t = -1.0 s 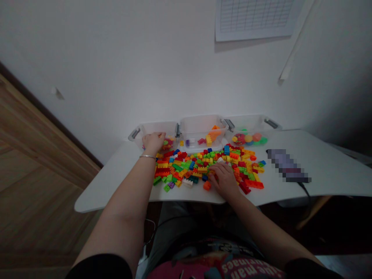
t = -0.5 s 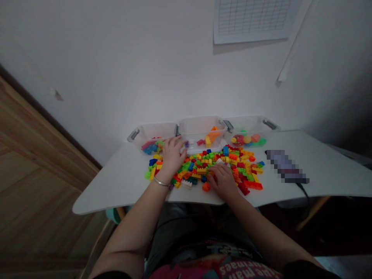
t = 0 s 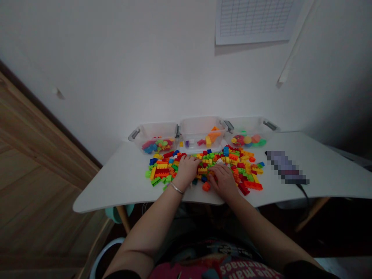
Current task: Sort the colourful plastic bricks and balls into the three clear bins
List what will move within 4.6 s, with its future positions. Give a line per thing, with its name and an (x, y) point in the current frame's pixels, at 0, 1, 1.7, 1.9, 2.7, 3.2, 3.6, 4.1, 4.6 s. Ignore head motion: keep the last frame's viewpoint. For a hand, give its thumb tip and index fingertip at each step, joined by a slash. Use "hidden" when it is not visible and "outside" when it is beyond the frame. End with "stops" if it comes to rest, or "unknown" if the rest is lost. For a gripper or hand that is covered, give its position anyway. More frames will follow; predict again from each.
left hand: (198, 165)/(201, 162) (202, 164)/(206, 163) (159, 132)/(158, 126) (156, 135)/(156, 131) (157, 135)/(159, 133) (157, 156)/(154, 153) (159, 159)/(158, 156) stops

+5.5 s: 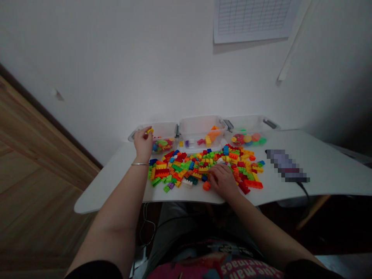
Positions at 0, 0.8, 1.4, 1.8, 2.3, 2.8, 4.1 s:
small blue brick: (177, 152) (177, 152) (177, 152) (177, 152) (176, 152) (182, 156) (213, 166)
left hand: (152, 132)/(152, 126) (164, 137)/(167, 135) (170, 162)/(172, 160) (171, 162)/(173, 159) (172, 160)/(172, 158) (179, 156)/(180, 154) (201, 177)/(202, 166)
right hand: (212, 174)/(207, 173) (211, 174)/(208, 174) (211, 174)/(207, 173) (211, 174)/(207, 173) (211, 174)/(207, 173) (211, 174)/(206, 172) (213, 168)/(213, 162)

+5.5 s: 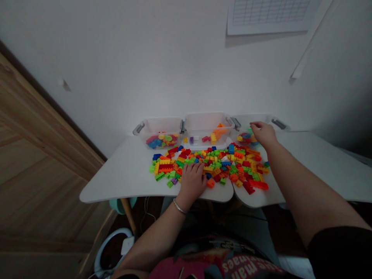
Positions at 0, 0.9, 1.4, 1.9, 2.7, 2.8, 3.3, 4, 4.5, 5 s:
small white brick: (225, 159) (225, 159) (225, 159) (224, 159) (214, 164) (210, 167) (209, 165) (228, 129) (222, 124) hidden
small white brick: hidden hidden hidden hidden (209, 164) (206, 167) (201, 167) stops
left hand: (204, 175)/(205, 164) (212, 179)/(209, 165) (208, 176)/(208, 165) (208, 175)/(207, 165) (208, 176)/(207, 163) (207, 175)/(207, 162) (200, 170)/(202, 164) stops
right hand: (252, 125)/(251, 124) (231, 166)/(230, 163) (227, 165)/(224, 161) (227, 162)/(225, 157) (217, 166)/(214, 162) (213, 170)/(209, 165) (212, 169)/(208, 164) (226, 133)/(228, 129) (224, 126)/(224, 124) (223, 129)/(220, 128)

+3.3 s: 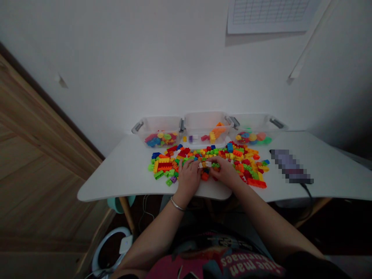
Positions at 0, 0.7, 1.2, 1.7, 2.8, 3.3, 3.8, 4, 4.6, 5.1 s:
small white brick: (209, 164) (227, 128) (221, 123) hidden hidden hidden hidden hidden hidden hidden
small white brick: (201, 165) (200, 167) (201, 167) (201, 166) (202, 167) (204, 163) (211, 158) (216, 148) (216, 123) hidden
right hand: (211, 167)/(207, 163) (226, 132)/(227, 128) (224, 125)/(223, 123) (222, 128)/(220, 127) (201, 171)/(201, 167) (206, 166)/(204, 163) (211, 160)/(210, 157) (215, 150)/(216, 147) (216, 124)/(217, 123) (216, 125)/(216, 128)

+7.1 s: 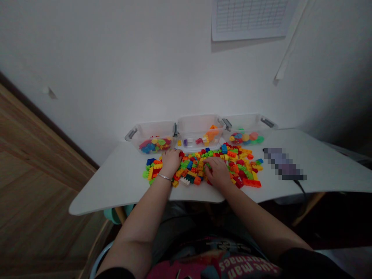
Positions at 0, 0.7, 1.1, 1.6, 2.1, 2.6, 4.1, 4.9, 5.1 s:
small red brick: (181, 154) (196, 164) (204, 165) (212, 157) (251, 121) hidden hidden hidden hidden
left hand: (181, 157)/(182, 154) (196, 165)/(195, 163) (199, 171)/(199, 164) (198, 173)/(195, 164) (196, 173)/(195, 167) stops
right hand: (207, 166)/(202, 163) (204, 169)/(201, 160) (204, 168)/(202, 162) (209, 158)/(209, 154) (245, 123)/(248, 121) (244, 129)/(245, 131) (226, 163)/(233, 163) (226, 161)/(231, 164) (226, 161)/(231, 161)

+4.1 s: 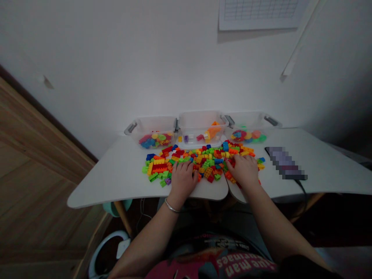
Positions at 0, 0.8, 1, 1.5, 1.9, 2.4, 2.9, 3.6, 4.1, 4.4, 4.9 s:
red brick: hidden (230, 159) (230, 158) (204, 161) (202, 169) (162, 135) (166, 129) hidden hidden hidden hidden
left hand: (195, 170)/(195, 165) (195, 170)/(195, 165) (195, 170)/(195, 165) (198, 171)/(200, 163) (197, 171)/(200, 168) (164, 138)/(163, 134) (164, 130)/(164, 129) (174, 149)/(175, 145) (187, 174)/(188, 166) (185, 172)/(185, 166) (193, 171)/(191, 166)
right hand: (227, 160)/(234, 161) (226, 159)/(232, 162) (227, 158)/(231, 159) (203, 168)/(204, 166) (205, 169)/(205, 168) (207, 169)/(206, 167) (208, 168)/(206, 167) (208, 168)/(206, 167) (208, 168)/(206, 168) (208, 168)/(206, 167) (206, 171)/(204, 167)

